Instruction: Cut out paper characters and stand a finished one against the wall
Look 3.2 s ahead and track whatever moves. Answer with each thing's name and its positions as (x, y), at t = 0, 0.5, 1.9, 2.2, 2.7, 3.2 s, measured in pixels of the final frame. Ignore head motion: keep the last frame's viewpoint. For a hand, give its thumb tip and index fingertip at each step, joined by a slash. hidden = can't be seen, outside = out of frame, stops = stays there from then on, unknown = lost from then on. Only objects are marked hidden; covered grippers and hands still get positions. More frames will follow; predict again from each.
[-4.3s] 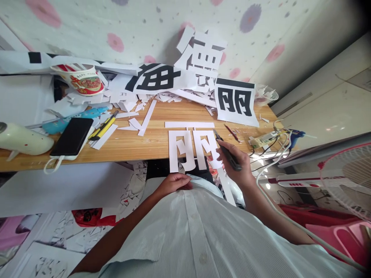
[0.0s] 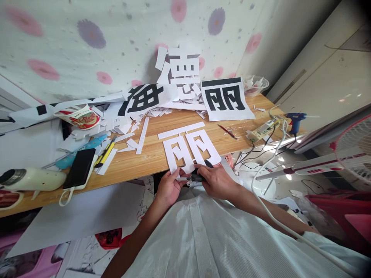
black utility knife: (195, 178) (193, 170) (196, 158) (203, 160) (195, 171) (197, 167)
left hand: (180, 169)/(182, 169) (191, 184)/(191, 183) (189, 179)/(196, 161) (187, 171)/(189, 166) (195, 167)/(195, 171) (195, 156)/(196, 161)
right hand: (207, 181)/(196, 175) (204, 174)/(192, 167) (205, 166)/(195, 153) (197, 171)/(198, 169) (190, 186)/(192, 181) (195, 181)/(196, 176)

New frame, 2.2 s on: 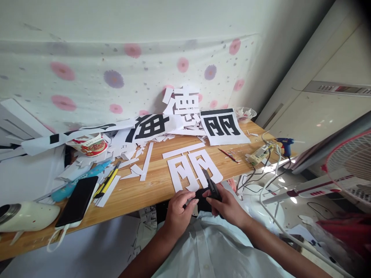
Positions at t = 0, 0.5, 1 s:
black utility knife: (212, 186) (204, 199) (206, 194)
left hand: (196, 199)/(198, 193) (206, 195)/(205, 199) (204, 183)/(204, 187)
right hand: (207, 198)/(207, 196) (201, 217)/(202, 211) (206, 210)/(205, 205)

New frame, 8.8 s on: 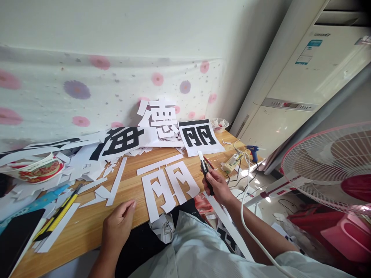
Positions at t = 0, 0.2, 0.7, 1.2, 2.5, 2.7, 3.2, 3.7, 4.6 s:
left hand: (134, 204)/(135, 202) (134, 204)/(135, 202) (134, 204)/(136, 202) (135, 204)/(137, 203) (113, 209)/(112, 202) (111, 207)/(110, 201) (108, 214)/(111, 206) (88, 268)/outside (155, 227)/(157, 239)
right hand: (207, 173)/(203, 176) (207, 173)/(202, 175) (208, 172)/(203, 175) (209, 173)/(208, 164) (192, 184)/(190, 180) (192, 184)/(190, 181) (192, 185)/(190, 182) (193, 185)/(191, 182) (200, 193)/(199, 188)

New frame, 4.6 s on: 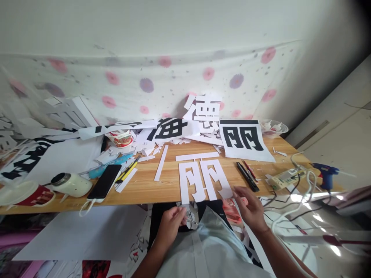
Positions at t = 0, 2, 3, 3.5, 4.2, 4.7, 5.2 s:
white cut-out 丽 character: (203, 177) (200, 185) (195, 158) stops
left hand: (187, 207)/(186, 217) (178, 209)/(179, 208) (177, 173)/(177, 172) (178, 173)/(178, 170) stops

